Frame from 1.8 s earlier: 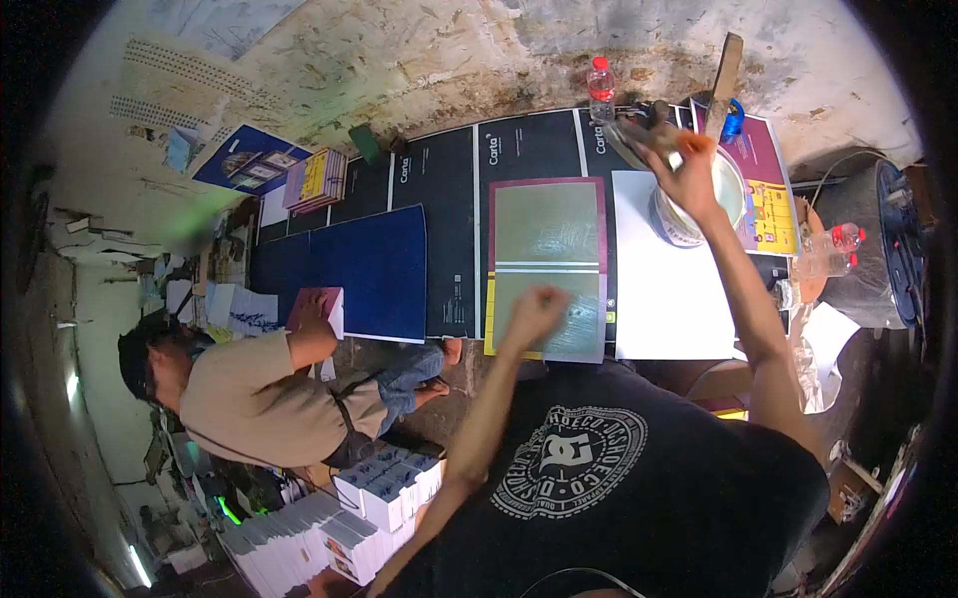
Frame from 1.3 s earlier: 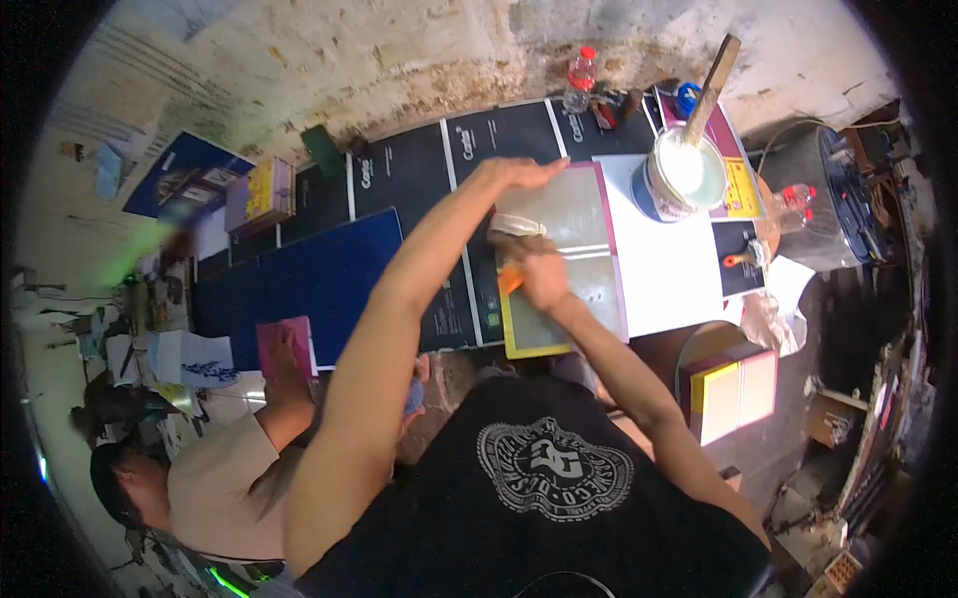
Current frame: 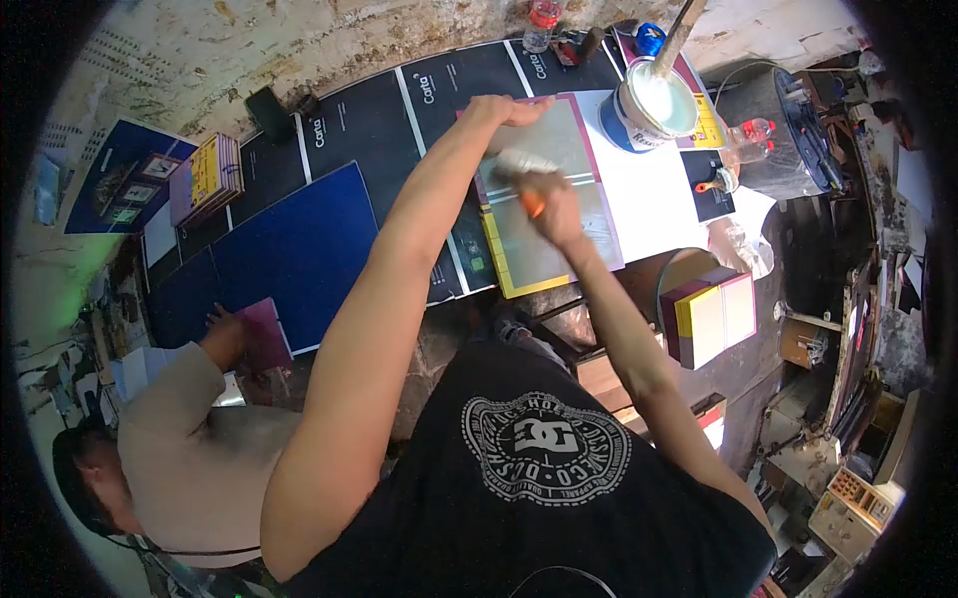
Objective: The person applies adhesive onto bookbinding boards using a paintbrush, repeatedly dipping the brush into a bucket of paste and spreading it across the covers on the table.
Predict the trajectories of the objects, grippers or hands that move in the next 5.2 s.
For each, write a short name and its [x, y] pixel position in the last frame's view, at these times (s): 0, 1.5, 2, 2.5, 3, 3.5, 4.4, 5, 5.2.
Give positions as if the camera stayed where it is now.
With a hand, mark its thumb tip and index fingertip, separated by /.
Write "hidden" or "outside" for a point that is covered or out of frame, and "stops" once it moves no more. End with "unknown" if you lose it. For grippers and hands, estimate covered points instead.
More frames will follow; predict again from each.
wide paintbrush with orange-tipped handle: [527, 182] [521, 323] [515, 271] [662, 300] [680, 263] [634, 205] [600, 170] [560, 49] [494, 107]
left hand: [551, 103]/[517, 100] [557, 108]/[517, 104] [553, 112]/[517, 107] [504, 222]/[497, 210] [512, 304]/[513, 278] [530, 300]/[512, 284] [599, 250]/[578, 233] stops
right hand: [529, 201]/[518, 179] [528, 337]/[504, 316] [517, 283]/[493, 266] [647, 299]/[656, 289] [672, 249]/[682, 267] [616, 195]/[622, 212] [598, 174]/[602, 166] [554, 63]/[557, 52] [496, 114]/[498, 100]

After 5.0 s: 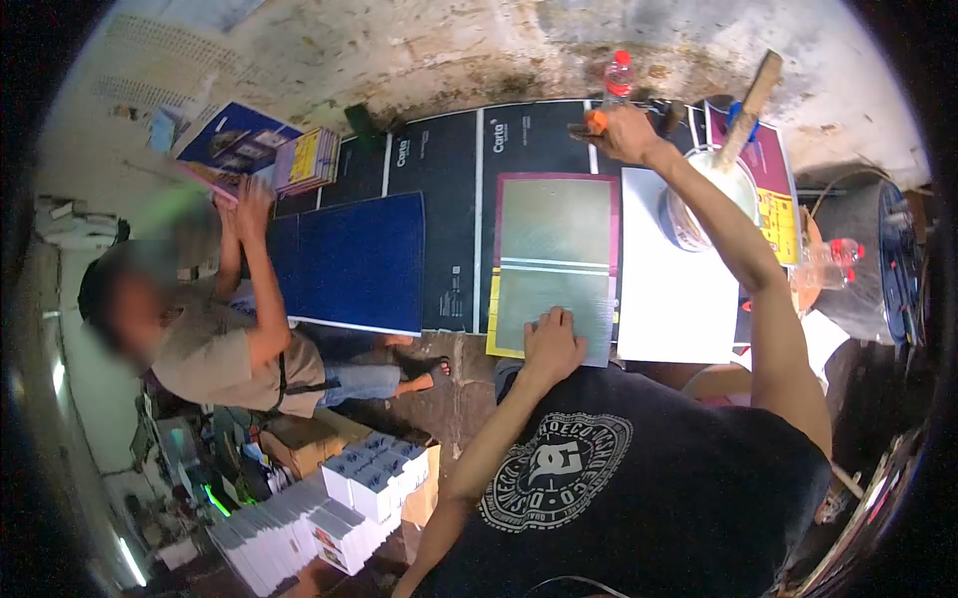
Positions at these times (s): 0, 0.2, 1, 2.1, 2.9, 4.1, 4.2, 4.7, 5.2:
wide paintbrush with orange-tipped handle: [596, 130] [517, 182] [494, 244] [712, 311] [727, 463] [768, 195] [765, 192] [737, 154] [609, 199]
book cover board with pink and yellow edges: [554, 266] [554, 266] [554, 266] [556, 264] [436, 256] [318, 266] stops
left hand: [577, 338]/[566, 316] [578, 339]/[565, 317] [555, 343]/[522, 311] [509, 258]/[490, 246] [381, 258]/[386, 257] [402, 386]/[405, 382] [421, 393]/[423, 392] [462, 320]/[452, 302] [508, 358]/[503, 288]
right hand: [585, 145]/[595, 132] [516, 190]/[525, 175] [484, 254]/[497, 237] [701, 299]/[707, 307] [733, 469]/[730, 464] [778, 170]/[780, 187] [772, 169]/[775, 185] [716, 139]/[736, 131] [592, 198]/[607, 202]

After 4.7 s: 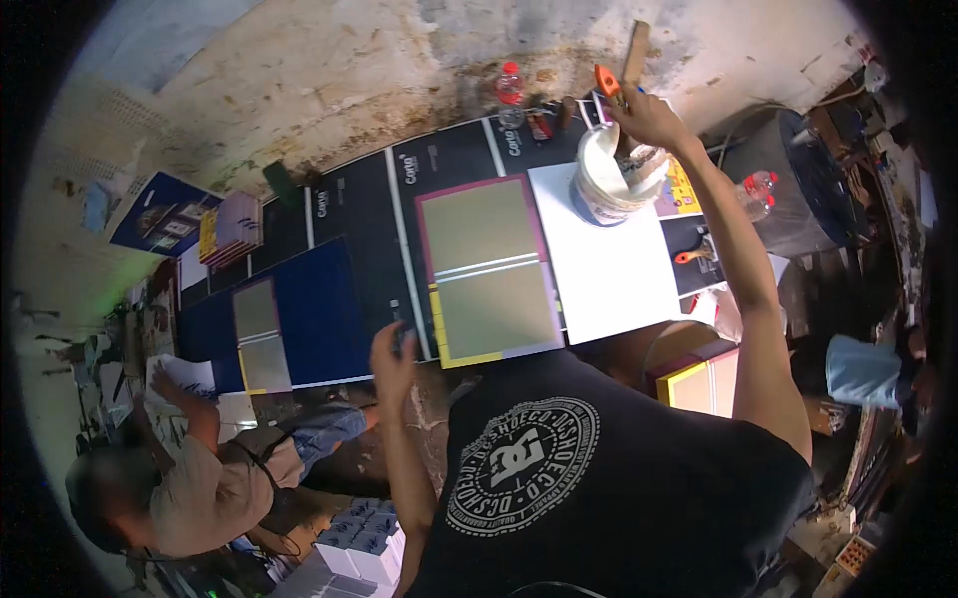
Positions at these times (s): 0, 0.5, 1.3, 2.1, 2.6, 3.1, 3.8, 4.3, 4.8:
wide paintbrush with orange-tipped handle: [624, 114] [522, 191] [493, 312] [553, 303] [559, 309] [492, 199] [489, 231] [556, 229] [554, 265]
left hand: [411, 337]/[398, 323] [465, 367]/[443, 301] stops
right hand: [603, 105]/[619, 96] [506, 194]/[521, 195] [498, 313]/[493, 298] [533, 297]/[544, 306] [537, 300]/[543, 296] [491, 211]/[485, 196] [487, 248]/[490, 240] [538, 233]/[545, 235] [537, 254]/[539, 262]

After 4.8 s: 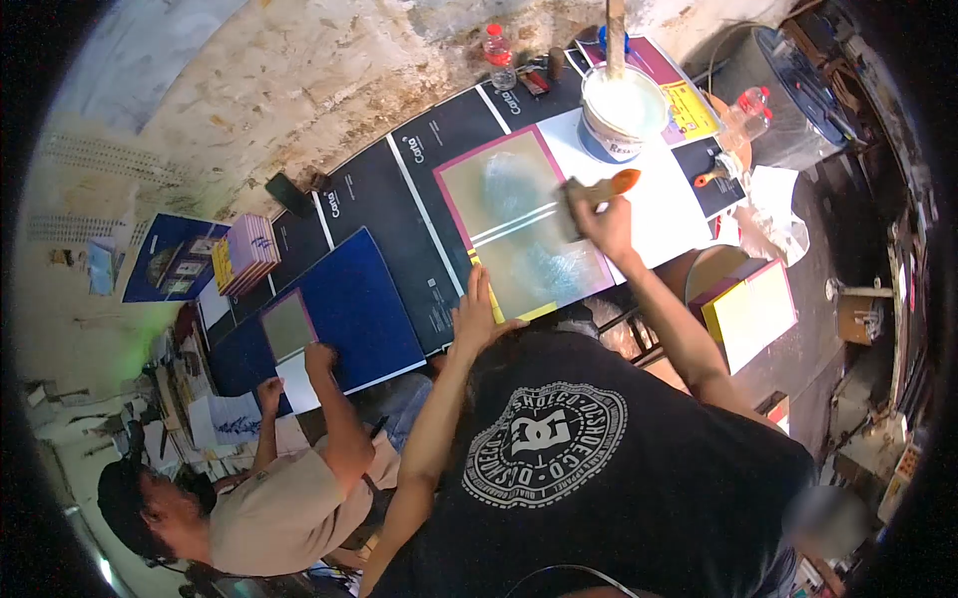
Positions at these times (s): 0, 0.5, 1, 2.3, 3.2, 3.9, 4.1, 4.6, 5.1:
wide paintbrush with orange-tipped handle: [591, 199] [622, 235] [674, 244] [495, 85] [428, 167] [510, 130] [531, 91] [564, 187] [631, 198]
right hand: [574, 191]/[576, 200] [602, 227]/[608, 235] [661, 231]/[668, 248] [491, 107]/[500, 100] [425, 183]/[428, 172] [505, 134]/[499, 128] [527, 107]/[529, 96] [560, 187]/[562, 182] [619, 191]/[630, 206]

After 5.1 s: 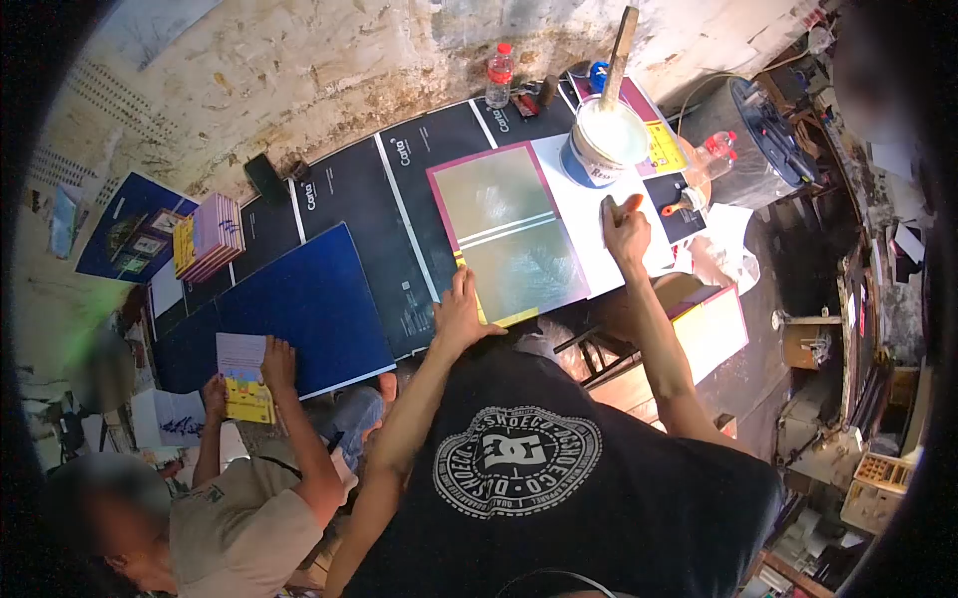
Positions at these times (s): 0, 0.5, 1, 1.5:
wide paintbrush with orange-tipped handle: [618, 214] [713, 311] [486, 195] [419, 237]
left hand: [503, 331]/[469, 268] [475, 250]/[456, 227] [541, 149]/[525, 157] [540, 147]/[522, 153]
right hand: [608, 206]/[616, 221] [715, 300]/[716, 298] [484, 205]/[483, 185] [433, 238]/[423, 221]

